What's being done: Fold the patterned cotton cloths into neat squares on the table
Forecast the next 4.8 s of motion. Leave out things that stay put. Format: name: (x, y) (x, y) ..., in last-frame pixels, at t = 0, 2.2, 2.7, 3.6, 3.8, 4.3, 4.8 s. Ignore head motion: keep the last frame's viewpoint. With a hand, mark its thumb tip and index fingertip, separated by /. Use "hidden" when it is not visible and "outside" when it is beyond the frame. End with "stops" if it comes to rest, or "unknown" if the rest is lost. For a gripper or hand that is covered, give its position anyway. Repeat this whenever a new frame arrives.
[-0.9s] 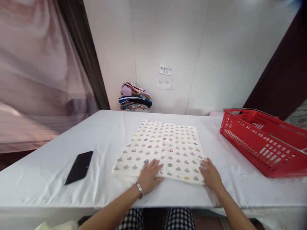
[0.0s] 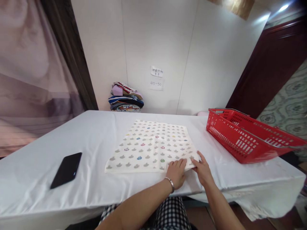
white mushroom-patterned cloth: (155, 144) (159, 126) (156, 145) (157, 144) (159, 146) stops
left hand: (184, 175)/(186, 160) (114, 124)/(117, 121) (113, 171)/(120, 167) (126, 137)/(129, 143) (129, 132)/(132, 137) (129, 128)/(128, 130) (130, 133)/(126, 132)
right hand: (191, 158)/(197, 151) (196, 127)/(196, 123) (196, 162)/(194, 158) (158, 157)/(156, 152) (153, 163)/(149, 155) stops

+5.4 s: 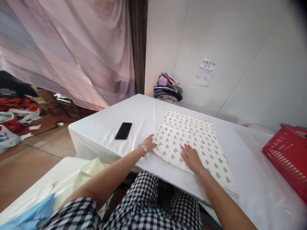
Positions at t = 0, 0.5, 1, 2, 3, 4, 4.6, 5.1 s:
left hand: (157, 145)/(154, 135) (152, 147)/(155, 144) (155, 153)/(159, 152) (154, 154)/(159, 152) (157, 156)/(160, 156) (155, 154)/(158, 154) stops
right hand: (182, 155)/(181, 148) (173, 165)/(171, 159) (169, 162)/(167, 160) (169, 164)/(166, 161) (172, 162)/(170, 161) (167, 161)/(166, 158) (177, 163)/(171, 159) (236, 189)/(229, 182)

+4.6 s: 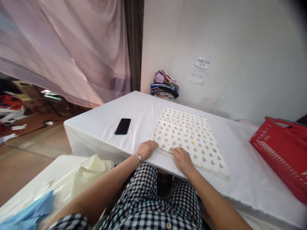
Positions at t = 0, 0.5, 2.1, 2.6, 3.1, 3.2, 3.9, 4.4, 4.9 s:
left hand: (155, 147)/(158, 146) (155, 146)/(158, 146) (153, 133)/(152, 137) (152, 129)/(153, 135) unknown
right hand: (176, 154)/(171, 150) (228, 174)/(223, 169) (213, 173)/(212, 165) (213, 174)/(212, 165) (214, 173)/(211, 165) (214, 173)/(211, 164) (213, 173)/(212, 165) (211, 172)/(211, 164) (186, 164)/(185, 154)

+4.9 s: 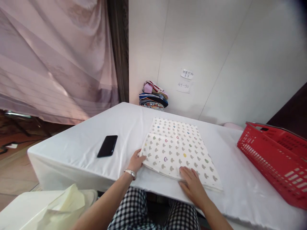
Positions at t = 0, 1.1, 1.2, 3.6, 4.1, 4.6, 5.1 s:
white mushroom-patterned cloth: (177, 144) (178, 144) (182, 147) (196, 128) (195, 133) (182, 165) (185, 150)
left hand: (144, 156)/(142, 150) (146, 159)/(144, 151) (153, 172)/(151, 159) (161, 83)/(158, 84) (153, 127)/(152, 123) (136, 168)/(135, 169) (160, 125)/(158, 127)
right hand: (182, 182)/(179, 170) (217, 184)/(208, 178) (227, 186)/(218, 178) (251, 111)/(252, 109) (251, 150)/(250, 147) unknown

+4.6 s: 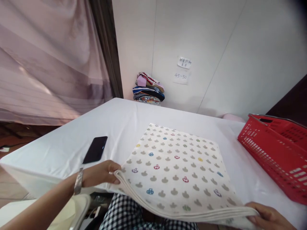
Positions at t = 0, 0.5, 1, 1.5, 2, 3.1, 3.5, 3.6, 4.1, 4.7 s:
white mushroom-patterned cloth: (177, 169) (182, 148) (181, 148) (181, 149) (182, 148) (183, 147) (182, 146) stops
left hand: (123, 178)/(122, 178) (154, 122)/(152, 125) (152, 124)/(151, 125) (153, 126)/(150, 126) (147, 134)/(144, 134) (142, 139)/(140, 137) stops

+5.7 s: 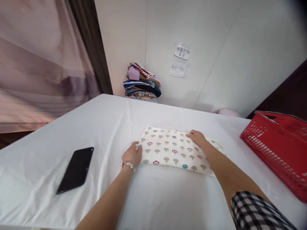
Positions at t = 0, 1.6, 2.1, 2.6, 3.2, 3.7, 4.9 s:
white mushroom-patterned cloth: (186, 150) (190, 158) (195, 170) (195, 165) (197, 167) stops
left hand: (140, 146)/(138, 143) (143, 156)/(138, 150) (145, 160)/(141, 160) (142, 146)/(140, 147) (154, 150)/(147, 143) (161, 164)/(156, 153) (136, 214)/(200, 216)

